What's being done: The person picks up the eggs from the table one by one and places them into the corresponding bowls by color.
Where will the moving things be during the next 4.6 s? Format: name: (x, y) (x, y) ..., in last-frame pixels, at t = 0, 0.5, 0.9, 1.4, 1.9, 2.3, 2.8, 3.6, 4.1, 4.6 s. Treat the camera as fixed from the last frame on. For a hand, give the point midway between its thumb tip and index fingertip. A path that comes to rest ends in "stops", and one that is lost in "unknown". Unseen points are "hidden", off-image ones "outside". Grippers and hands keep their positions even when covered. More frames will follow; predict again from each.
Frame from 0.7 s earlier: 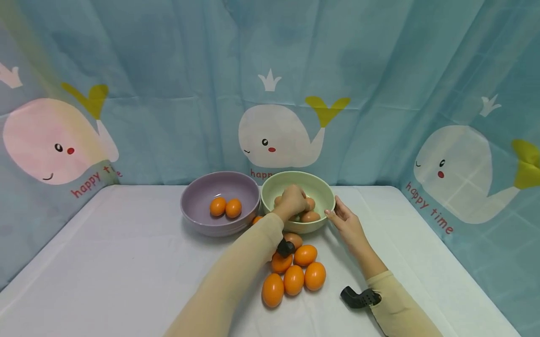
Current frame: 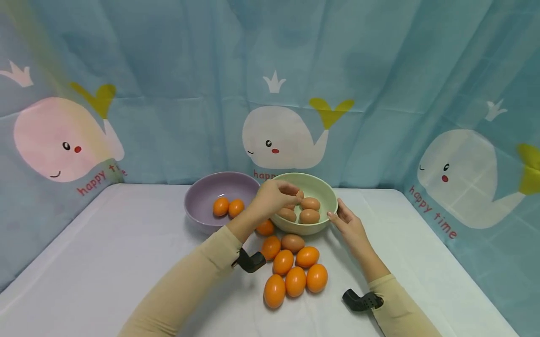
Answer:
orange egg: (271, 247) (271, 247) (271, 247) (271, 247) (270, 249) (271, 248) (266, 236) (244, 196) (237, 185) (233, 186)
left hand: (296, 197) (272, 223) (266, 235) (264, 242) (266, 244) (268, 246) (262, 236) (238, 192) (231, 181) (227, 183)

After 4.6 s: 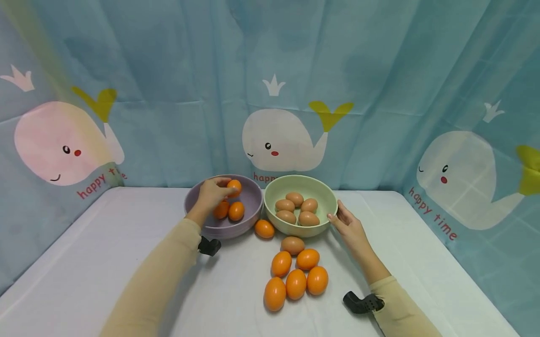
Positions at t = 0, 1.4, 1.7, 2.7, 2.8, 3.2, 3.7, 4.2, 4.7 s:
orange egg: (233, 188) (231, 200) stops
orange egg: (281, 264) (281, 264) (281, 264) (281, 264) (281, 264) (281, 264) (281, 264) (280, 263) (275, 248)
left hand: (227, 185) (221, 189) (219, 183) (249, 224) (253, 227) (267, 243) (276, 258) (280, 262) (272, 249)

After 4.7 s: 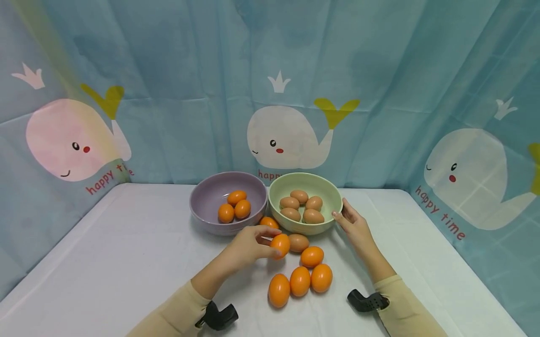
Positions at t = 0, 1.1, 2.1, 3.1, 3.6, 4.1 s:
orange egg: (279, 245) (233, 195) (220, 193) (221, 199) stops
left hand: (276, 246) (227, 192) (213, 190) (215, 198) (217, 190) (245, 198)

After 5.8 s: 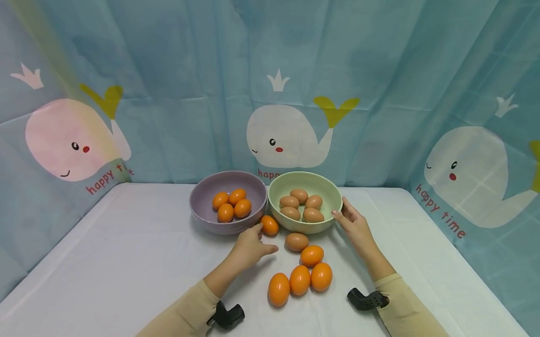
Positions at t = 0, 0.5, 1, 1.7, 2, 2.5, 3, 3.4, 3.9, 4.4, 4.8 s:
orange egg: (269, 226) (273, 230) (273, 233) (276, 231) (265, 217) (245, 204) (241, 208) (239, 211) (236, 212) stops
left hand: (265, 238) (267, 235) (271, 233) (272, 233) (261, 218) (239, 203) (234, 206) (234, 209) (232, 210) (232, 214) (230, 215)

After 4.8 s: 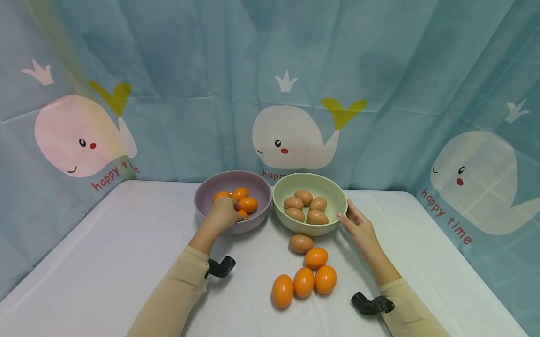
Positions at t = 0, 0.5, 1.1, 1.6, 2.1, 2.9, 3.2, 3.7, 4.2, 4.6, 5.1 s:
orange egg: (283, 291) (283, 291) (283, 291) (283, 291) (283, 291) (283, 291) (283, 292) (282, 292) (274, 267) (262, 241) (248, 215)
left hand: (235, 215) (237, 201) (263, 227) (280, 256) (285, 276) (283, 288) (283, 293) (282, 293) (274, 267) (259, 239) (245, 211)

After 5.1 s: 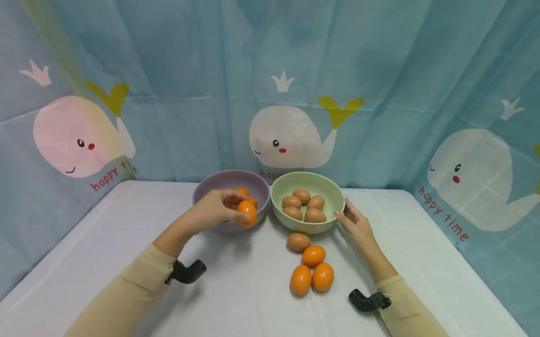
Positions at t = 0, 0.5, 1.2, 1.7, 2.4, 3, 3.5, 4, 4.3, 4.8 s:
orange egg: (246, 213) (237, 196) (231, 195) (232, 200) (230, 204) stops
left hand: (243, 210) (232, 192) (226, 192) (227, 197) (226, 202) (245, 195) (279, 227) (294, 249) (298, 257) (300, 266)

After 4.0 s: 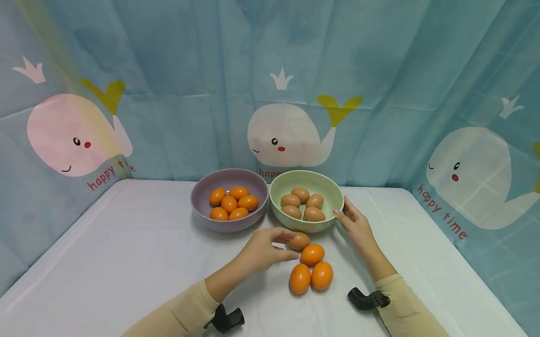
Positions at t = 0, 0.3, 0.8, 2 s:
left hand: (293, 248) (297, 256) (299, 266) (302, 277)

